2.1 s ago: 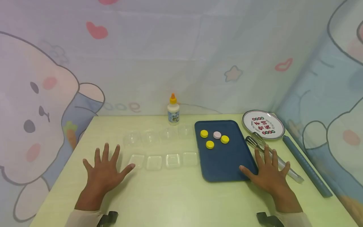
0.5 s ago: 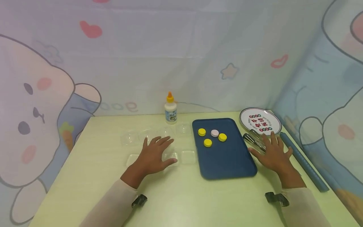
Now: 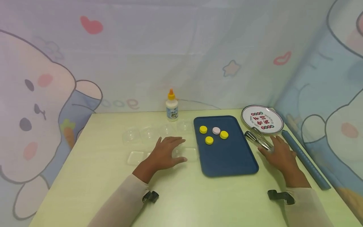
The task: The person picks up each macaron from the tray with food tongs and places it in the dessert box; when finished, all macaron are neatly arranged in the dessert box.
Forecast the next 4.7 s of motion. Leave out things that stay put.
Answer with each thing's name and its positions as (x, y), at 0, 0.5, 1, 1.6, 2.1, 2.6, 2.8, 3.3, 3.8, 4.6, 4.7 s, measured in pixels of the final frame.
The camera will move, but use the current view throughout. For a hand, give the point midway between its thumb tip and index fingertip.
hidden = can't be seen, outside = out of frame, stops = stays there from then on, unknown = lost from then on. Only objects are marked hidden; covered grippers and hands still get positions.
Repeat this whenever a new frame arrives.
metal food tongs: (271, 150) (272, 150) (272, 148) (263, 145) (251, 143) (248, 144) (248, 144) (248, 144) (248, 145) (242, 147) (240, 147)
yellow macaron: (224, 134) (224, 134) (224, 134) (224, 134) (224, 134) (224, 134) (224, 134) (224, 135) (225, 133) (217, 135) (214, 136)
right hand: (257, 139) (259, 146) (260, 143) (250, 139) (241, 139) (238, 139) (237, 140) (237, 140) (237, 139) (231, 141) (229, 142)

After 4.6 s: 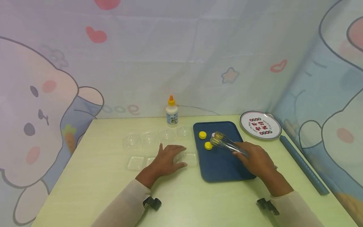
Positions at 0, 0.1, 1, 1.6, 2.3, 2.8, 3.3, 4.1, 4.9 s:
metal food tongs: (241, 151) (238, 151) (222, 159) (217, 160) (216, 160) (218, 159) (226, 154) (232, 153) (232, 154)
yellow macaron: (216, 140) (213, 141) (196, 151) (191, 155) (190, 157) stops
right hand: (230, 146) (228, 147) (212, 154) (206, 156) (205, 156) (207, 155) (216, 150) (223, 148) (223, 149)

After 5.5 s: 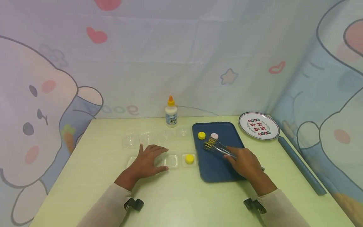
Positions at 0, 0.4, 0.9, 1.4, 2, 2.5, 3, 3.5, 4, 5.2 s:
metal food tongs: (231, 154) (232, 154) (229, 151) (217, 153) (204, 158) (199, 160) (196, 160) (196, 160) (201, 156) (220, 144)
yellow macaron: (209, 144) (209, 143) (204, 141) (192, 143) (178, 152) (173, 155) (171, 158) stops
right hand: (221, 149) (221, 148) (218, 146) (207, 149) (194, 154) (189, 156) (187, 158) (187, 158) (191, 153) (210, 139)

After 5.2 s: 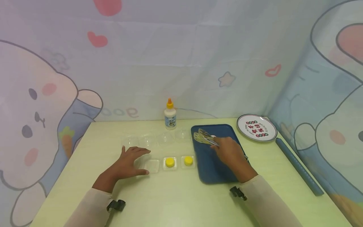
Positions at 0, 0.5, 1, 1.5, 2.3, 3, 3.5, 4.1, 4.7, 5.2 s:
metal food tongs: (219, 145) (220, 144) (220, 143) (219, 144) (214, 144) (208, 146) (194, 152) (182, 157) (174, 161) (173, 162)
yellow macaron: (200, 137) (200, 137) (200, 137) (201, 136) (193, 133) (185, 135) (171, 144) (159, 152) (152, 158) (151, 161)
right hand: (208, 141) (211, 142) (210, 141) (210, 141) (204, 140) (197, 142) (185, 149) (174, 154) (167, 159) (166, 161)

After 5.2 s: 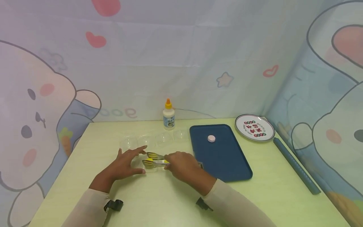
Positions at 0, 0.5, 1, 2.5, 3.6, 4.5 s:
metal food tongs: (171, 162) (172, 162) (178, 158) (214, 149) (229, 149) (228, 149)
left hand: (147, 156) (147, 156) (142, 159) (131, 158) stops
right hand: (165, 161) (165, 160) (171, 156) (204, 144) (221, 143) (220, 143)

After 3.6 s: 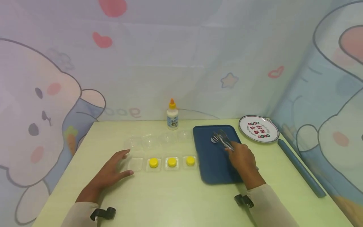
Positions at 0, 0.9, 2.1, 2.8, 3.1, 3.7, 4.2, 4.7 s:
metal food tongs: (232, 149) (231, 150) (232, 149) (229, 146) (222, 146) (203, 147) (193, 148) (177, 152)
pink macaron: (214, 139) (216, 138) (216, 136) (211, 132) (203, 132) (184, 135) (172, 137) (156, 143)
right hand: (224, 143) (223, 144) (223, 143) (220, 140) (212, 140) (194, 142) (184, 144) (170, 149)

